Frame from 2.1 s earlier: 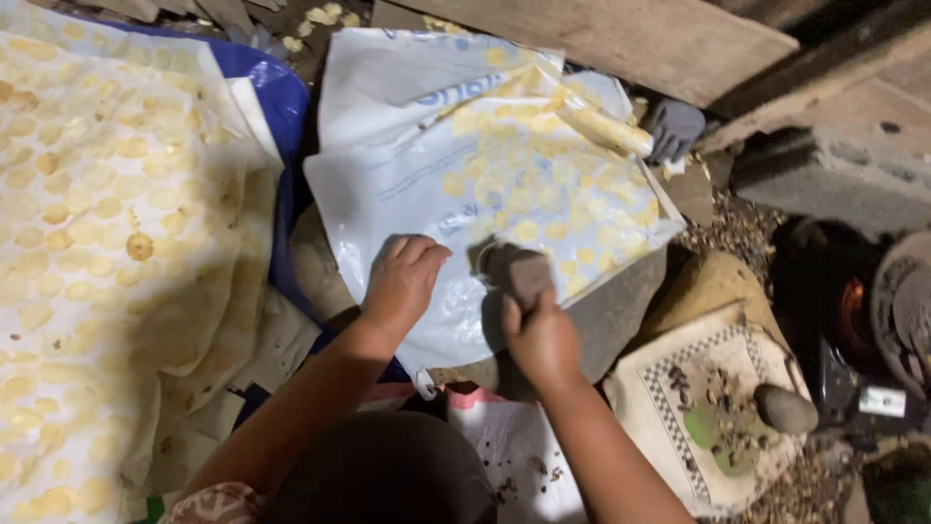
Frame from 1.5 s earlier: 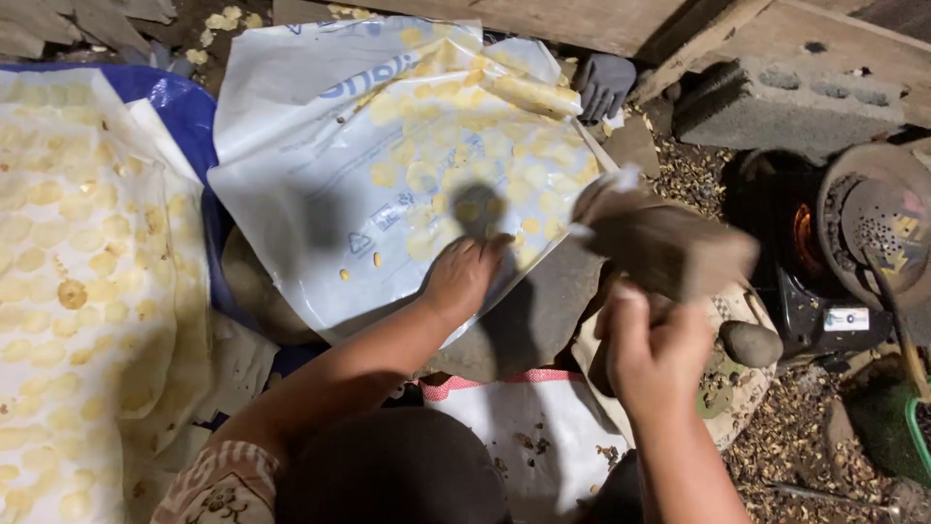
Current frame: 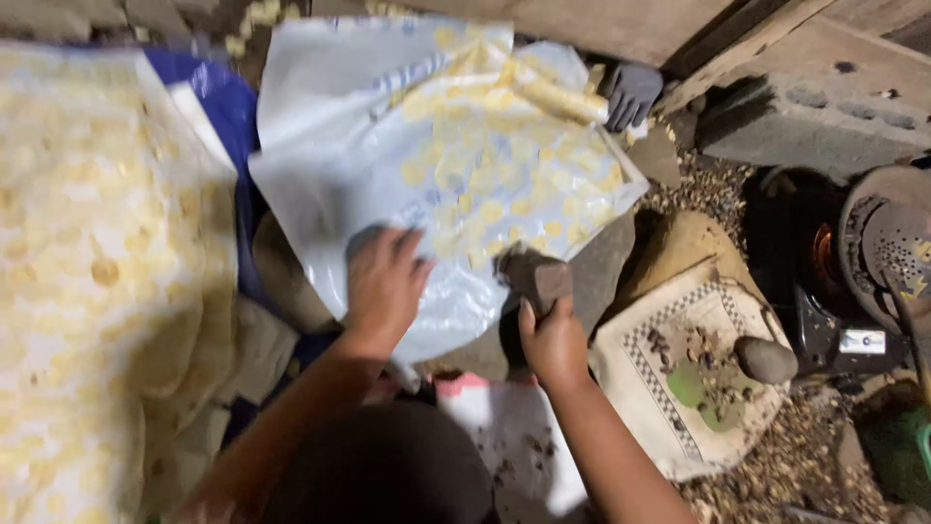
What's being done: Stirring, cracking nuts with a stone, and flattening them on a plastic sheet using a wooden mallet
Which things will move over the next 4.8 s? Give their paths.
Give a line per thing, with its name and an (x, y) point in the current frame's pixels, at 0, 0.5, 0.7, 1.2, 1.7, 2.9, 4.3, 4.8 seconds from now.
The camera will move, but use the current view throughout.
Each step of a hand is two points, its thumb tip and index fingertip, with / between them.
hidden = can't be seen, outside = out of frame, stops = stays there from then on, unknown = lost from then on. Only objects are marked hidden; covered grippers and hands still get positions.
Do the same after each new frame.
wooden-handled mallet: (540, 285) (558, 253) (531, 261) (503, 280) (534, 283) (688, 328) stops
white plastic sheet with blue print: (433, 182) (425, 179) (429, 180) (429, 180) (429, 180) (472, 216) (340, 159) (303, 212)
left hand: (436, 257)/(434, 235) (382, 280)/(384, 267) (431, 291)/(458, 275) (444, 264)/(455, 231) (142, 189)/(162, 189) (314, 291)/(348, 320) (272, 382)/(281, 382) (329, 395)/(338, 348)
right hand: (528, 302)/(563, 299) (530, 284)/(564, 294) (516, 293)/(544, 294) (511, 316)/(534, 305) (522, 304)/(552, 304) (610, 312)/(637, 302) (451, 281)/(426, 229) (419, 342)/(399, 320)

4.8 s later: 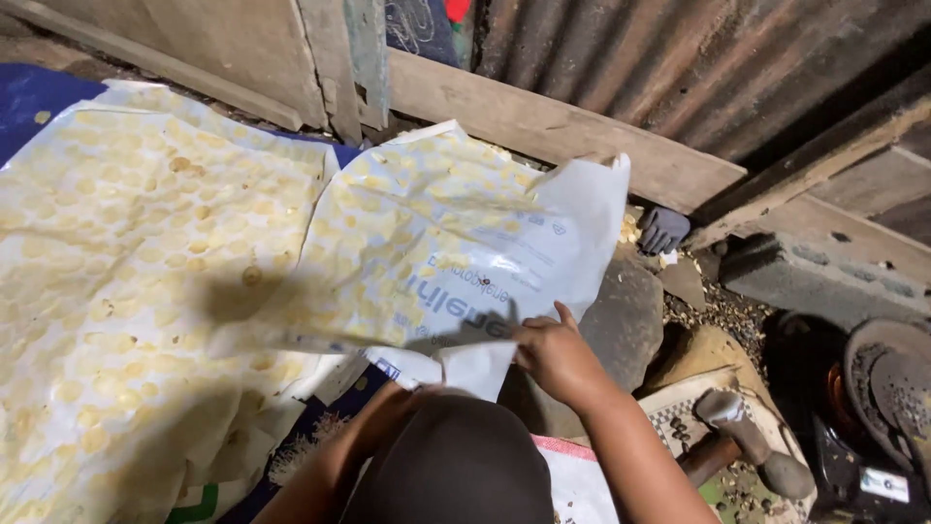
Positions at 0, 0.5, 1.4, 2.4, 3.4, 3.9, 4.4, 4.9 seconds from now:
wooden-handled mallet: (722, 435) (722, 435) (722, 435) (722, 435) (597, 314) (600, 322) stops
white plastic sheet with blue print: (444, 262) (454, 290) (492, 315) (506, 327) (527, 326) stops
perforated ladle with wooden handle: (905, 415) (905, 415) (905, 415) (905, 415) (905, 415) outside outside outside
left hand: (427, 405)/(438, 370) (299, 343)/(314, 346) (265, 342)/(264, 355) (536, 356)/(548, 315) (523, 331)/(539, 293) unknown
right hand: (520, 361)/(507, 341) (650, 391)/(642, 377) (623, 430)/(620, 435) (715, 350)/(721, 355) (595, 337)/(604, 328) outside outside outside

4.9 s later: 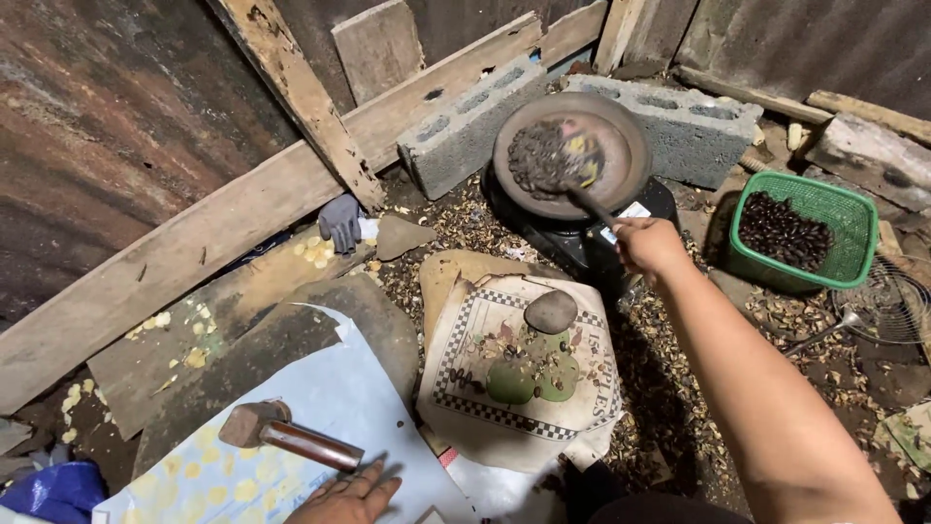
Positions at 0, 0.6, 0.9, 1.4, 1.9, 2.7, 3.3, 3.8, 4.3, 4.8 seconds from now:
round grey stone: (550, 311) (550, 311) (550, 311) (550, 311) (550, 311) (515, 312) (508, 346) (498, 333) (516, 330) (518, 354)
perforated ladle with wooden handle: (582, 189) (602, 148) (588, 158) (602, 180) (569, 175) stops
left hand: (386, 514)/(394, 478) (385, 518)/(389, 486) (379, 518)/(389, 482) (379, 521)/(398, 453) (460, 392)/(463, 359) (475, 366)/(472, 359) (476, 368)/(475, 362) (493, 369)/(488, 358) (469, 370)/(469, 352) (465, 359)/(461, 351)
right hand: (620, 230)/(609, 231) (647, 220)/(651, 204) (667, 235)/(668, 212) (649, 229)/(653, 221) (489, 357)/(484, 339) (513, 329)/(515, 294) (504, 371)/(501, 335) (494, 355)/(496, 322) (510, 347)/(509, 314) (507, 373)/(517, 345)

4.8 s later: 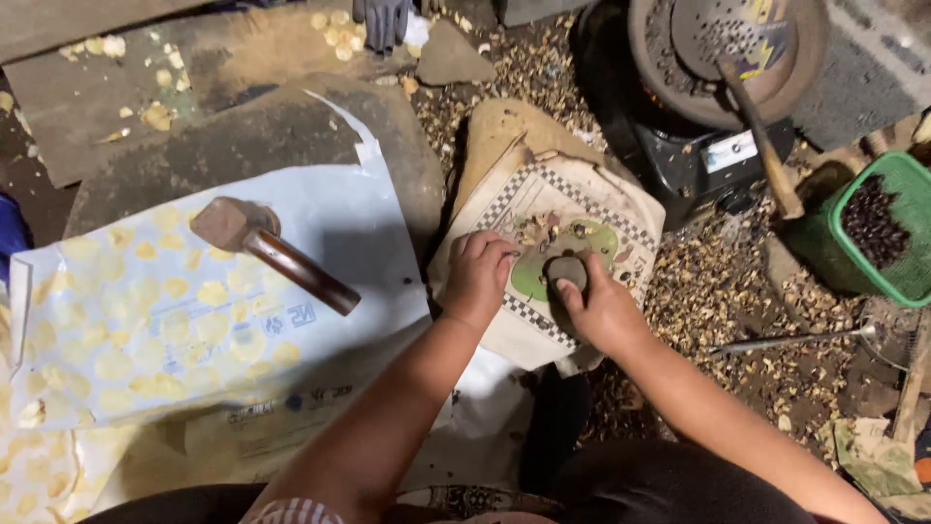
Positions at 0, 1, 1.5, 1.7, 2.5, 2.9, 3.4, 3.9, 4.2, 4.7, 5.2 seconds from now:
round grey stone: (566, 274) (555, 255) (552, 275) (531, 256) (536, 255) (536, 248) (519, 244) (516, 248) (503, 250) (489, 259) (500, 257)
left hand: (513, 261)/(512, 251) (507, 262)/(507, 253) (522, 273)/(519, 262) (509, 273)/(506, 250) (505, 270)/(499, 246) (488, 261)/(487, 250) (470, 253)/(475, 250) (477, 268)/(473, 257) (479, 259)/(473, 250) (466, 264)/(469, 248) (475, 274)/(478, 253)
right hand: (558, 292)/(574, 265) (553, 270)/(565, 233) (552, 302)/(555, 265) (539, 281)/(542, 244) (541, 278)/(544, 235) (539, 271)/(544, 234) (521, 262)/(524, 227) (517, 269)/(523, 236) (508, 268)/(515, 237) (498, 282)/(493, 247) (506, 287)/(507, 256)

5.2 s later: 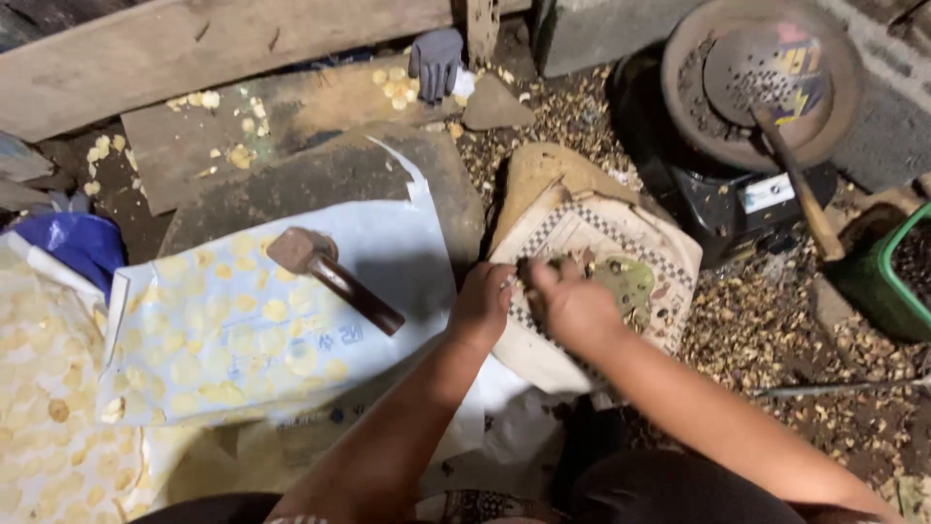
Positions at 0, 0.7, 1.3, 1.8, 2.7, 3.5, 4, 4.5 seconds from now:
round grey stone: (534, 274) (653, 279) (653, 279) (653, 279) (664, 269) (607, 314) (656, 280) (656, 280)
left hand: (510, 289)/(514, 270) (520, 282)/(525, 280) (510, 288)/(519, 283) (544, 302)/(542, 291) (570, 288)/(572, 304) (565, 330)/(569, 326) (540, 289)/(557, 293) (532, 295)/(559, 275)
right hand: (539, 302)/(540, 273) (563, 339)/(566, 331) (574, 301)/(575, 300) (580, 279)/(573, 261) (668, 272)/(676, 245) (599, 322)/(615, 303) (619, 331)/(618, 313) (606, 340)/(614, 327)

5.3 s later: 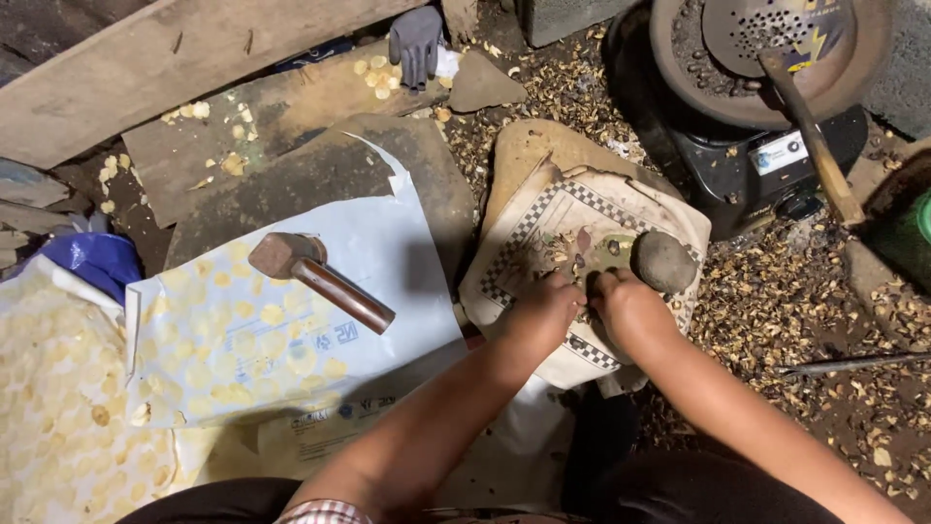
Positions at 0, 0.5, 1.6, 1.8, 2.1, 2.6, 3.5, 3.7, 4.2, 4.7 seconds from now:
wooden-handled mallet: (313, 275) (313, 275) (313, 275) (313, 275) (288, 248) (325, 141) (293, 161) (234, 90) (296, 153) (222, 142)
white plastic sheet with blue print: (294, 317) (294, 317) (294, 317) (294, 317) (294, 317) (172, 335) (230, 332) stops
left hand: (578, 308)/(580, 303) (574, 296)/(569, 298) (127, 235)/(163, 205) (119, 268)/(154, 259) (236, 274)/(241, 281) (323, 192)/(320, 196) (303, 205)/(295, 201) (314, 193)/(302, 189) (258, 235)/(242, 227) (299, 213)/(295, 209)
right hand: (595, 303)/(601, 291) (617, 299)/(606, 295) (421, 282)/(405, 268) (347, 308)/(355, 265) (292, 276)/(316, 259) (318, 182)/(341, 190) (282, 197)/(326, 195) (240, 143)/(262, 192) (287, 184)/(332, 172) (233, 186)/(252, 227)

